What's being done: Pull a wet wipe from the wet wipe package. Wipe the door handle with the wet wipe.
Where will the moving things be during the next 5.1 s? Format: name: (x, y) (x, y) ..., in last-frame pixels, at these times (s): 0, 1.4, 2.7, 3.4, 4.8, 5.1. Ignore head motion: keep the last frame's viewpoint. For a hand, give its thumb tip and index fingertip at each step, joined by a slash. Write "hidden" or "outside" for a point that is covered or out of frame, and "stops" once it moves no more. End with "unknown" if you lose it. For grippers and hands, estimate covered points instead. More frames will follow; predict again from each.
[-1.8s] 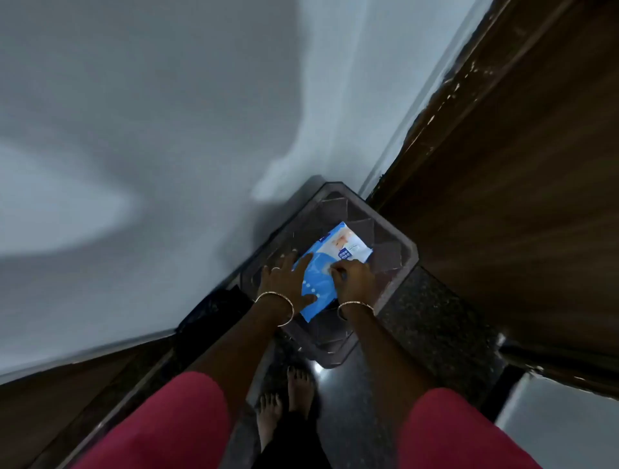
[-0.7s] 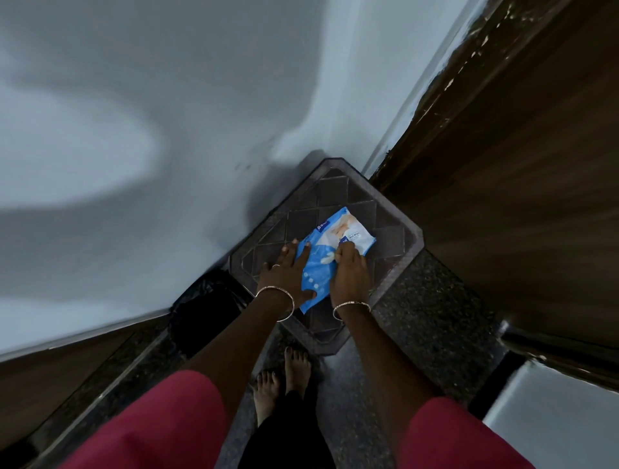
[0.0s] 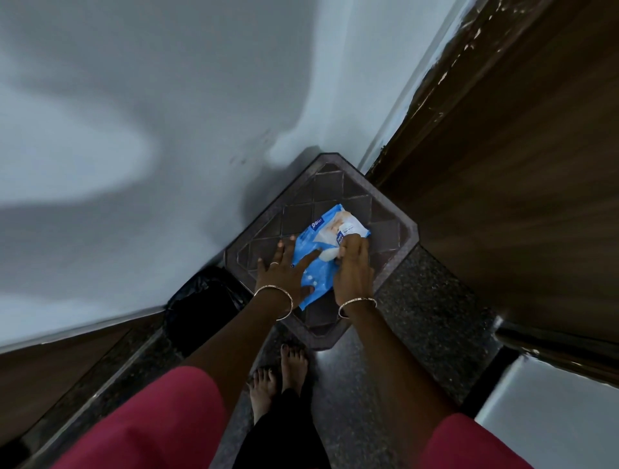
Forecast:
white wet wipe: (329, 254) outside outside outside outside outside
left hand: (314, 286)/(316, 246) outside/(503, 424) outside outside outside outside

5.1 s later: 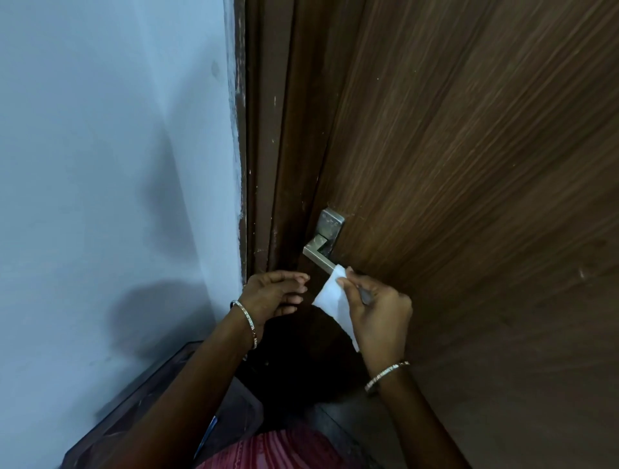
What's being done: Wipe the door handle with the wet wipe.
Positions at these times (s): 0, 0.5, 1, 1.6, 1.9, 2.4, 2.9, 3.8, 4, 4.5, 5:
white wet wipe: (338, 302) (324, 290) (322, 283) (355, 257) (318, 204) (339, 198) (366, 211) (330, 216) (327, 221) stops
left hand: (303, 280)/(309, 277) (301, 274)/(304, 280) (305, 264)/(311, 289) (303, 271)/(306, 276) (302, 272)/(308, 276) (300, 259)/(307, 261) (305, 255)/(310, 257) (326, 227)/(325, 211) (314, 236)/(317, 217) (315, 239)/(320, 216) (312, 220)/(315, 205)
right hand: (344, 277)/(348, 270) (324, 264)/(323, 276) (321, 262)/(315, 267) (366, 249)/(366, 244) (324, 231)/(321, 210) (349, 221)/(345, 203) (376, 232)/(375, 208) (336, 255)/(334, 217) (358, 271)/(351, 252) (364, 293)/(355, 278) (359, 292)/(351, 278)

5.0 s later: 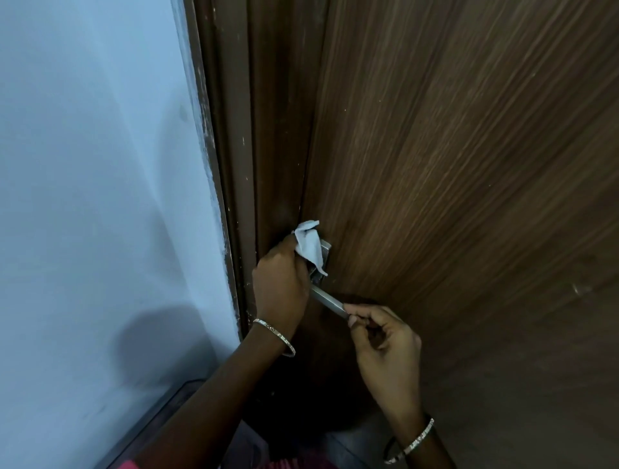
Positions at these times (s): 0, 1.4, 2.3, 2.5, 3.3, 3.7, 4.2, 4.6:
white wet wipe: (310, 245) (297, 250) (293, 260) (294, 260) (297, 260) (287, 267) (292, 266) (325, 290)
left hand: (298, 250)/(300, 233) (288, 255)/(302, 281) (285, 263)/(301, 276) (282, 263)/(297, 278) (285, 265)/(301, 277) (272, 274)/(287, 277) (275, 271)/(292, 282) (312, 299)/(310, 272)

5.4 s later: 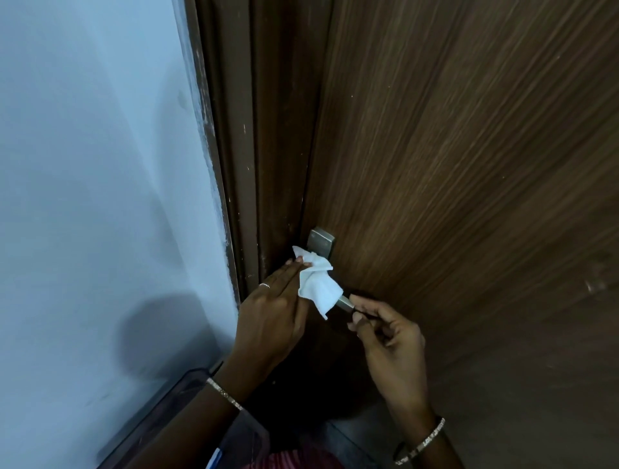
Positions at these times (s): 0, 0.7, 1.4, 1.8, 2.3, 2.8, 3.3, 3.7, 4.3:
white wet wipe: (317, 281) (284, 268) (290, 266) (295, 269) (293, 258) (292, 263) (291, 272) (297, 270) (295, 277)
left hand: (306, 291)/(302, 263) (279, 280)/(292, 274) (287, 274)/(306, 277) (296, 275)/(315, 281) (290, 269)/(303, 275) (294, 275)/(304, 278) (309, 282)/(308, 274) (312, 277)/(308, 265) (307, 289)/(306, 274)
right hand: (357, 316)/(352, 298) (358, 318)/(352, 298) (357, 317)/(353, 297) (359, 315)/(353, 297) (361, 312)/(353, 297) (360, 309)/(355, 298) (362, 314)/(356, 301) (361, 310)/(357, 299) (353, 302)/(354, 302)

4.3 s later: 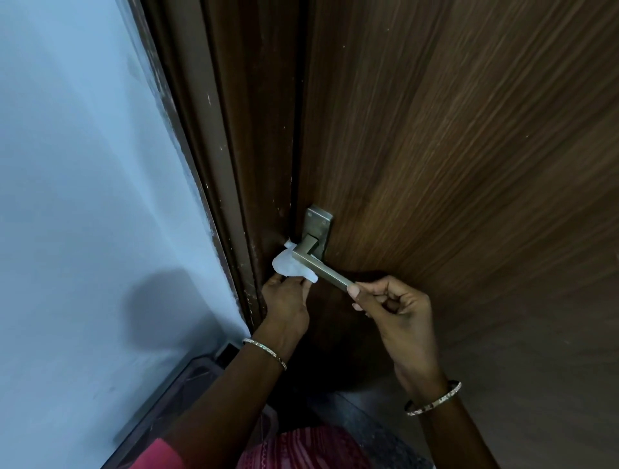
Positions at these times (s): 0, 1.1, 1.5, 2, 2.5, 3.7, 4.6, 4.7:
white wet wipe: (290, 263) (287, 255) (299, 268) (324, 253) (296, 263) (349, 282) (334, 265) (316, 256)
left hand: (304, 275)/(302, 259) (303, 265)/(305, 258) (311, 276)/(313, 265) (332, 267)/(334, 262) (304, 267)/(306, 267) (285, 271)/(298, 261) (280, 265)/(301, 260) (279, 265)/(301, 260)
right hand: (351, 289)/(353, 289) (348, 276)/(355, 290) (349, 278)/(356, 294) (349, 279)/(358, 296) (349, 278)/(357, 295) (352, 281)/(352, 271) (329, 279)/(336, 271) (312, 262)/(317, 249)

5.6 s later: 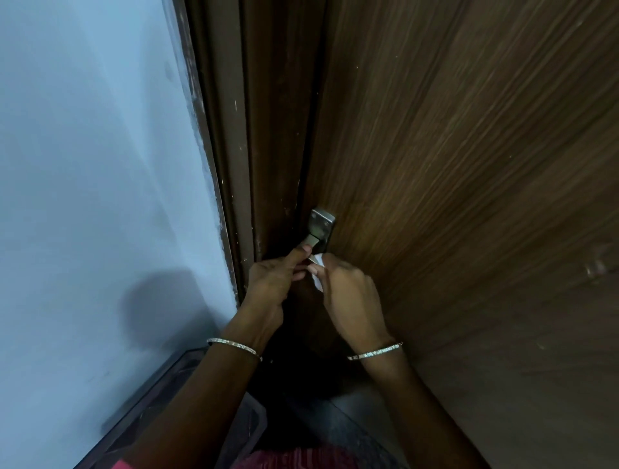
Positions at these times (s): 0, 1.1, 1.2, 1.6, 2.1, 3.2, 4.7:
white wet wipe: (317, 269) (307, 232) (307, 232) (320, 230) (333, 246) (325, 259) (357, 286)
right hand: (311, 264)/(318, 262) (329, 257)/(324, 242) (328, 256)/(323, 242) (339, 248)/(334, 234) (330, 243)/(332, 243) (321, 258)/(324, 256) (363, 286)/(362, 275)

